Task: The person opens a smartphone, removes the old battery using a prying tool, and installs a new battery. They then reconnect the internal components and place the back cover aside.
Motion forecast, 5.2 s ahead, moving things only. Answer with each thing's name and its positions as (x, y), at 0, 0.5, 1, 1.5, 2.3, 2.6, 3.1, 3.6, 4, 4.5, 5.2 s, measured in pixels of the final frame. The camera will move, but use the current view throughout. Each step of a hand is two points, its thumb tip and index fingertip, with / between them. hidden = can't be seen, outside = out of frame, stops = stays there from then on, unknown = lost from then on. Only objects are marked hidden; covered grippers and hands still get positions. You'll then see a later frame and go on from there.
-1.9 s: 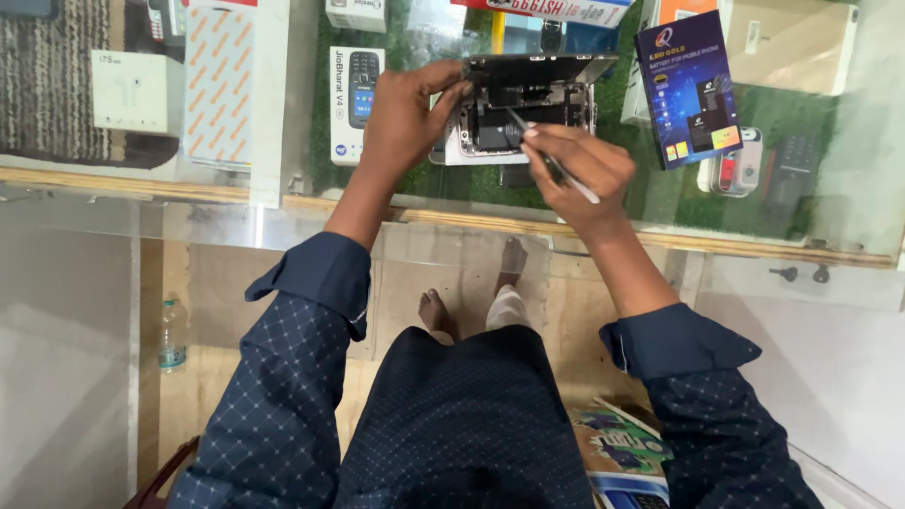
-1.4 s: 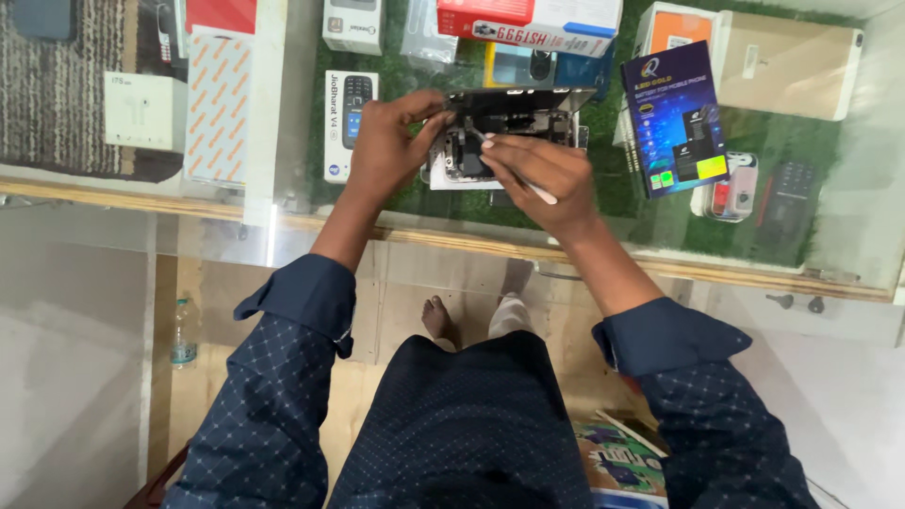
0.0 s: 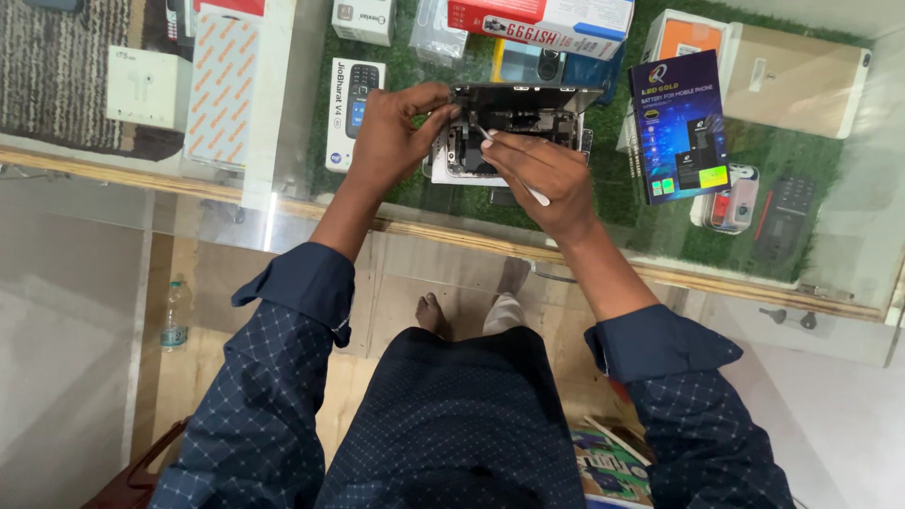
metal tweezers: (511, 164) (516, 163) (515, 163) (513, 164) (514, 167) (514, 167) (513, 167) (512, 166) (520, 166) (609, 156) (634, 90)
right hand: (493, 158)/(489, 144) (493, 154)/(491, 143) (492, 156)/(489, 145) (491, 155)/(488, 143) (491, 155)/(488, 145) (491, 154)/(488, 145) (490, 157)/(487, 146) (491, 158)/(486, 146) (494, 156)/(494, 149) (612, 139)/(598, 148) (585, 93)/(591, 84)

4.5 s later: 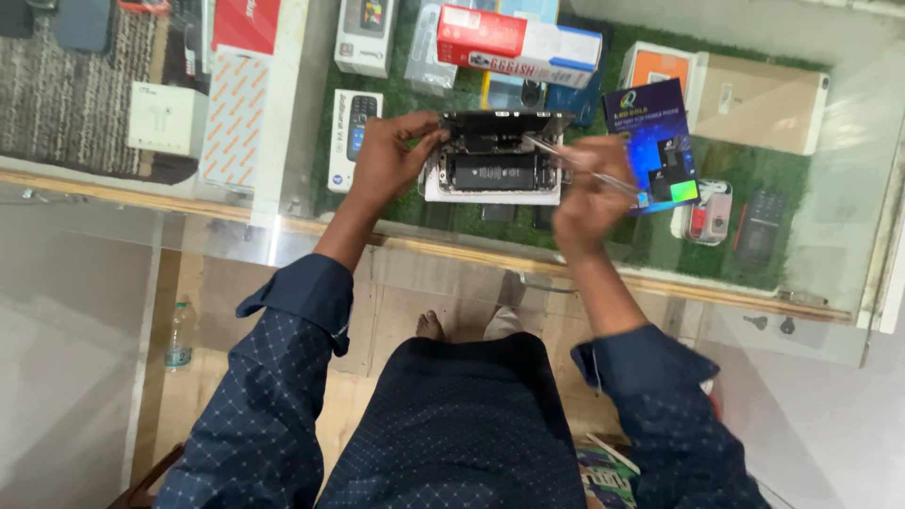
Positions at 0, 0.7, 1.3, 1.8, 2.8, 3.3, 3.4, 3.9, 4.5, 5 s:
opened smartphone body: (498, 165) (498, 165) (498, 165) (498, 165) (505, 162) (499, 167) (502, 167) (474, 130) (479, 135) (426, 145)
smartphone display panel: (506, 124) (508, 117) (542, 103) (379, 112) (369, 111) (360, 135) stops
black phone battery: (492, 174) (492, 174) (492, 174) (495, 159) (499, 131) (495, 139) (496, 138) (457, 64) (452, 91) (389, 108)
metal tweezers: (583, 168) (606, 110) (665, 89) (475, 149) hidden hidden hidden (634, 182) stops
left hand: (442, 133)/(439, 123) (454, 123)/(454, 109) (464, 69)/(482, 70) (357, 81)/(360, 52) (396, 128)/(336, 68) (437, 159)/(409, 117) (434, 153)/(400, 118) (484, 152)/(493, 148) (486, 151)/(494, 148) (430, 157)/(435, 156)
right hand: (586, 153)/(576, 162) (565, 113)/(570, 105) (616, 98)/(599, 108) (453, 152)/(446, 143) (544, 180)/(569, 114) (523, 210)/(534, 117) (521, 211)/(538, 121) (505, 155)/(514, 108) (520, 121)/(533, 112) (572, 99)/(573, 87)

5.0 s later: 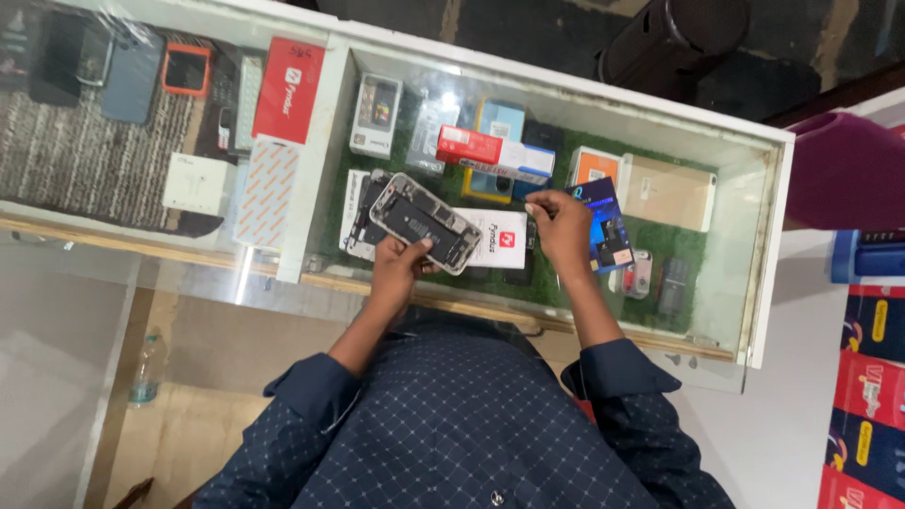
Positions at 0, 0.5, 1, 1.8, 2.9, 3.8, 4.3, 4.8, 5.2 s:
opened smartphone body: (424, 223) (458, 234) (479, 230) (484, 232) (482, 229) (476, 221) (474, 219) (464, 218) (472, 220)
black phone battery: (420, 229) (454, 241) (474, 235) (481, 240) (479, 236) (472, 227) (471, 225) (459, 225) (466, 227)
left hand: (430, 238)/(433, 237) (461, 249)/(465, 248) (479, 246)/(484, 242) (492, 259)/(496, 251) (490, 256)/(491, 245) (486, 245)/(488, 238) (484, 243)/(486, 235) (471, 239)/(474, 233) (477, 241)/(481, 236)
right hand: (527, 203)/(528, 195) (550, 197)/(551, 211) (577, 198)/(580, 203) (521, 233)/(520, 231) (509, 230)/(510, 225) (522, 226)/(528, 221) (524, 224)/(533, 223) (551, 212)/(555, 207) (573, 271)/(561, 280)

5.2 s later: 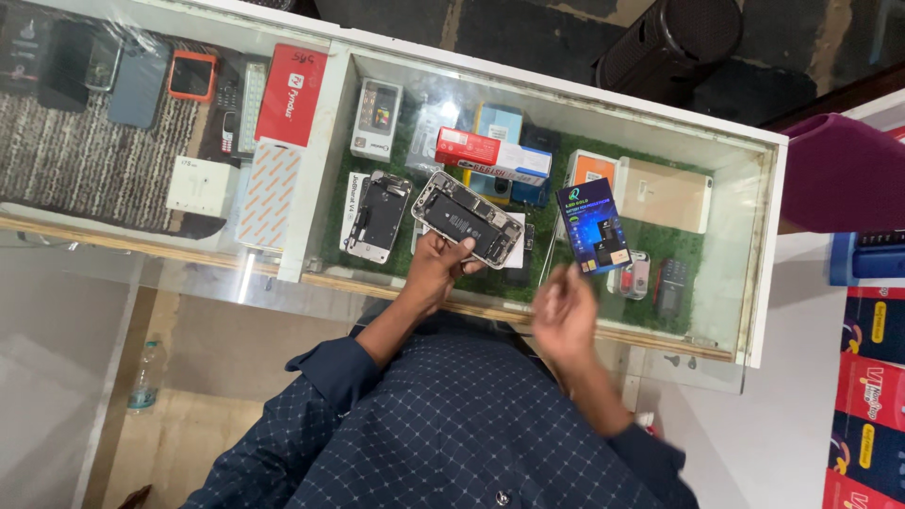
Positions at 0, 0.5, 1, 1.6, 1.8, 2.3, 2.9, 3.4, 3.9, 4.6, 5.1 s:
opened smartphone body: (467, 219) (473, 218) (469, 220) (469, 222) (471, 222) (467, 217) (472, 228) (462, 233) (460, 239) (479, 239) (492, 233)
black phone battery: (461, 225) (467, 224) (471, 229) (466, 235) (468, 236) (473, 227) (526, 244) (562, 223) (527, 203) (484, 189) (484, 189)
left hand: (472, 238)/(475, 234) (464, 231)/(475, 226) (431, 227)/(475, 238) (416, 217)/(465, 215) (419, 218)/(465, 215) (424, 214)/(467, 208) (421, 216)/(453, 216) (412, 221)/(442, 218) (409, 226)/(436, 221) (425, 225)/(454, 222) (426, 211)/(461, 207)
right hand: (566, 269)/(554, 277) (546, 257)/(541, 262) (474, 262)/(501, 229) (472, 259)/(492, 228) (473, 259)/(496, 228) (481, 235)/(484, 217) (545, 256)/(549, 252) (561, 231)/(569, 228) (538, 208)/(539, 195) (528, 233)/(525, 217) (558, 233)/(554, 209)

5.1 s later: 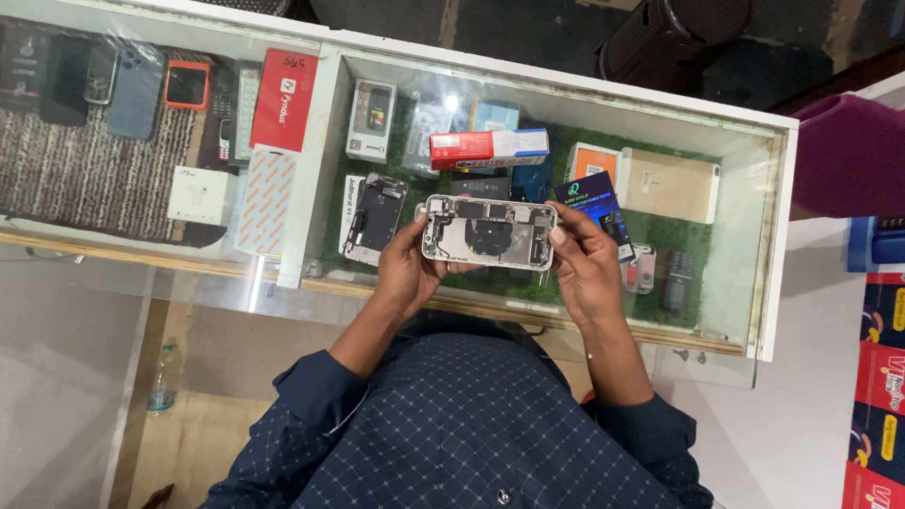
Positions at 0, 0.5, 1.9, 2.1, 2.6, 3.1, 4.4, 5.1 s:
opened smartphone body: (488, 233) (474, 242) stops
black phone battery: (481, 187) (481, 187) (527, 320) (534, 326) (454, 216) (468, 191) (468, 179) (436, 154)
red, white and blue carton: (489, 148) (489, 148) (489, 148) (489, 148) (489, 148) (489, 148) (489, 148) (509, 102)
left hand: (419, 213)/(456, 208) (428, 233)/(426, 228) (524, 334)/(532, 332) (530, 341)/(541, 335) (457, 230)/(452, 224) (452, 202)/(454, 172) (450, 198)/(453, 160) (424, 170)/(422, 138)
right hand: (556, 232)/(551, 207) (518, 236)/(522, 217) (577, 281)/(559, 304) (595, 290)/(564, 308) (552, 238)/(552, 228) (525, 208)/(532, 206) (488, 159)/(485, 146) (528, 132)/(547, 89)

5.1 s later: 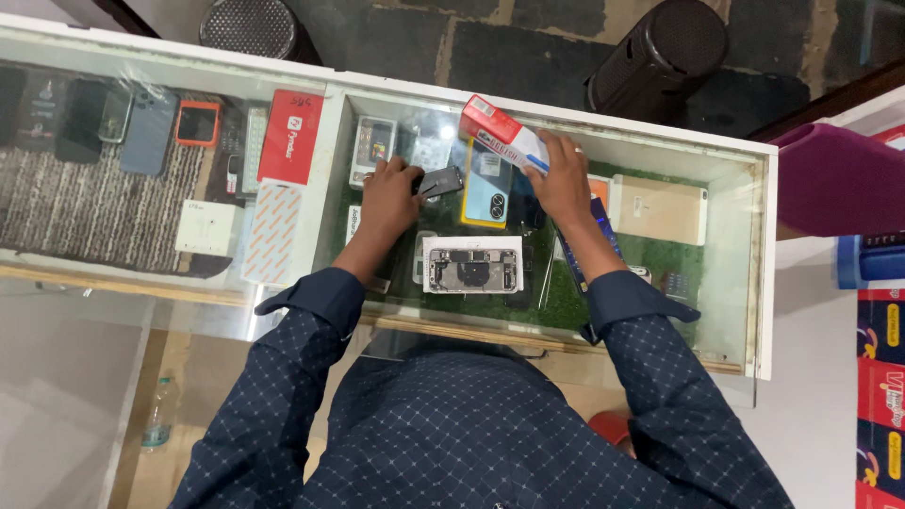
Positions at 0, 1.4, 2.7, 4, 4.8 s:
blue battery package: (597, 238) (597, 238) (593, 246) (506, 223) (497, 236)
left hand: (425, 199)/(423, 169) (591, 215)/(580, 221) (386, 10)/(380, 6) (501, 209)/(500, 198) (500, 222)/(488, 211)
right hand: (523, 162)/(540, 123) (699, 137)/(678, 133) (573, 276)/(619, 240) (537, 239)/(540, 221) (520, 246)/(523, 239)

